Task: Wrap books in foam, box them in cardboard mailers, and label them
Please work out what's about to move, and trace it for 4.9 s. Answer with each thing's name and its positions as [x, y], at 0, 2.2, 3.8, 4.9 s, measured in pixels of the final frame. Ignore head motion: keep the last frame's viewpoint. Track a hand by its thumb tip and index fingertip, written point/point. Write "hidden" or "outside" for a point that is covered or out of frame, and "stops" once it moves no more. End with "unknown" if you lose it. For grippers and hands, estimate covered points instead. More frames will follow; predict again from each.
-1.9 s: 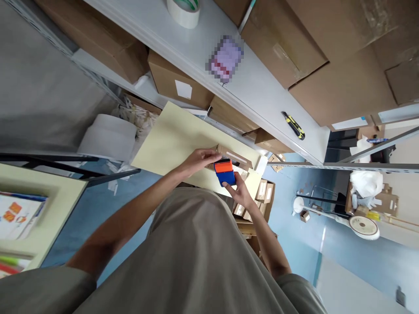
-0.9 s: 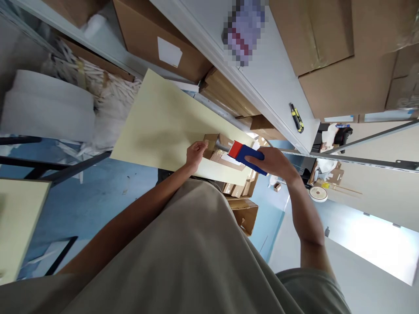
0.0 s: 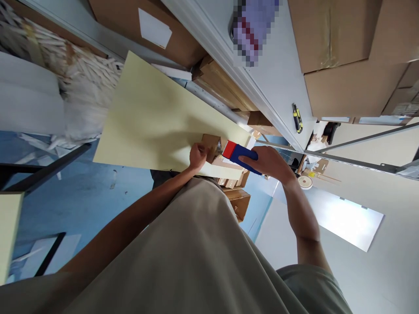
blue and orange tape dispenser: [239, 154] [253, 165] [250, 156] [222, 186]
small cardboard mailer box: [217, 150] [229, 156] [216, 152] [210, 144]
left hand: [208, 148]/[203, 147] [219, 155]/[214, 153] [208, 150]/[199, 147] [220, 202]/[215, 192]
right hand: [239, 157]/[251, 164] [255, 169]/[255, 167] [254, 156]/[242, 160] [220, 194]/[220, 184]

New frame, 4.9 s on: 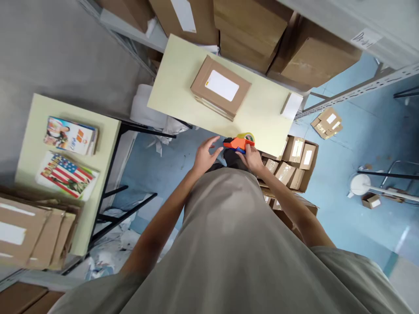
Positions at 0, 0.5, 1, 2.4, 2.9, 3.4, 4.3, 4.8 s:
blue and orange tape dispenser: [240, 144] [242, 155] [252, 144] [253, 128] [255, 129] [254, 129] [266, 114] [248, 117]
small cardboard mailer box: [221, 87] [221, 87] [221, 87] [221, 87] [221, 87] [219, 87] [217, 93] [218, 99]
left hand: [223, 147]/[221, 138] [223, 157]/[224, 151] [235, 143]/[235, 144] [221, 116]/[220, 117] [219, 111]/[216, 112] [231, 106]/[231, 111] [224, 111]/[216, 113] [212, 116]/[204, 100]
right hand: [235, 151]/[240, 145] [237, 166]/[241, 156] [250, 152]/[253, 143] [251, 132]/[259, 127] [250, 133]/[258, 129] [250, 136]/[254, 131] [263, 122]/[266, 116] [250, 122]/[248, 115]

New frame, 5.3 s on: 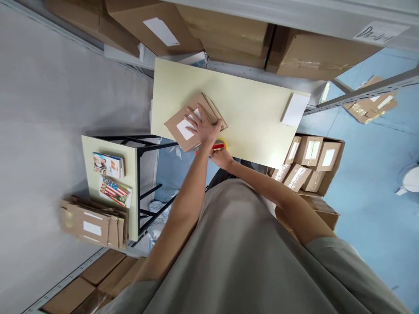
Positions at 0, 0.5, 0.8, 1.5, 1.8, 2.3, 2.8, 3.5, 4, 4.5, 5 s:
blue and orange tape dispenser: [217, 147] [246, 126] [232, 134] [250, 121] [247, 111] [229, 111] [140, 11] outside stops
small cardboard mailer box: [194, 122] [194, 122] [195, 123] [199, 118] [200, 115] [190, 118] [190, 118] [190, 118] [199, 118] [220, 112] [229, 119]
left hand: [226, 122]/[212, 106] [219, 132]/[203, 108] [217, 140]/[209, 116] [210, 147]/[217, 126] [207, 146]/[218, 126] [205, 128]/[210, 112] [107, 52]/outside [200, 76]/[204, 54] [211, 89]/[205, 90] [196, 100]/[196, 104] [216, 119]/[211, 126]
right hand: [216, 156]/[212, 154] [244, 136]/[248, 127] [230, 145]/[232, 135] [247, 130]/[252, 123] [239, 119]/[241, 120] [222, 116]/[233, 117] [122, 32]/[141, 15] outside [236, 135]/[223, 143] unknown

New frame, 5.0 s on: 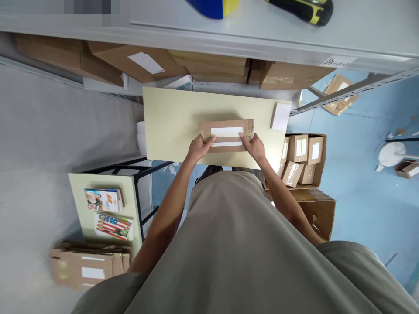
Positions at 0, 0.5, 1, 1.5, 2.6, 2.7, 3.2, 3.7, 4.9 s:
small cardboard mailer box: [227, 135] [231, 126] [228, 131] stops
white shipping label: [282, 117] [282, 117] [282, 117] [282, 117] [280, 117] [280, 115] [284, 100] [298, 94] [212, 128]
left hand: [214, 136]/[209, 143] [212, 146]/[207, 134] [200, 138]/[200, 127] [256, 138]/[264, 131] [270, 130]/[277, 121] [272, 127]/[277, 117] [273, 122]/[275, 116] [274, 126]/[277, 113] [192, 151]/[194, 153]
right hand: [239, 133]/[247, 137] [241, 147]/[247, 137] [269, 140]/[271, 129] [266, 129]/[273, 109] [284, 106]/[281, 108] [285, 99]/[282, 101] [292, 82]/[286, 82] [321, 83]/[312, 87] [221, 115]/[229, 117]

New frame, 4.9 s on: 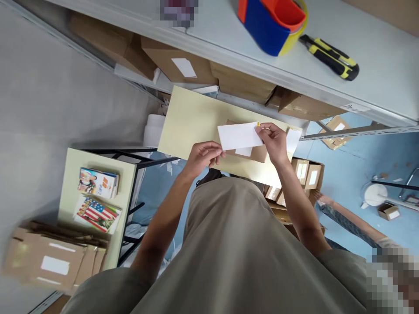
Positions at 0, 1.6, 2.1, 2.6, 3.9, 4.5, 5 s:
white shipping label: [240, 136] [161, 148] [164, 137] [189, 135] [243, 146] [248, 148] [245, 142]
left hand: [223, 151]/[222, 154] [149, 148]/[152, 149] unknown
right hand: [255, 127]/[258, 130] [158, 146]/[155, 147] [156, 134]/[168, 141] [185, 138]/[194, 146] [261, 149]/[258, 153] [261, 138]/[259, 140] [253, 130]/[252, 131]

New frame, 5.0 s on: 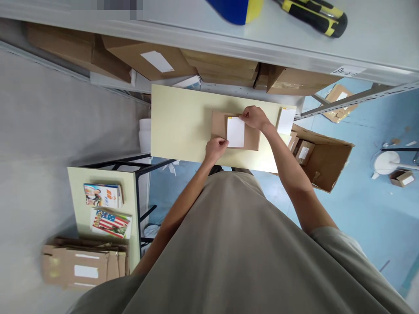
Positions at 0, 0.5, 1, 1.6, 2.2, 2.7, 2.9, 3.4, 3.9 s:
small cardboard mailer box: [236, 131] [236, 131] [236, 131] [236, 131] [236, 131] [236, 131] [236, 131] [236, 131] [232, 154]
white shipping label: [236, 132] [235, 132] [235, 132] [233, 132] [235, 131] [235, 132] [235, 132] [235, 132] [229, 168]
left hand: [227, 142]/[228, 144] [226, 141]/[228, 144] [226, 141]/[228, 143] [225, 141]/[228, 143] [226, 141]/[228, 143] [227, 146]/[223, 143] [226, 145]/[221, 141] [213, 153]/[210, 139] [213, 151]/[213, 146]
right hand: [241, 117]/[241, 119] [241, 117]/[240, 118] [239, 115]/[242, 115] [232, 127]/[227, 116] [239, 135]/[237, 125] [233, 148]/[231, 137] [235, 144]/[232, 133] [256, 158]/[262, 148] [255, 159]/[258, 152]

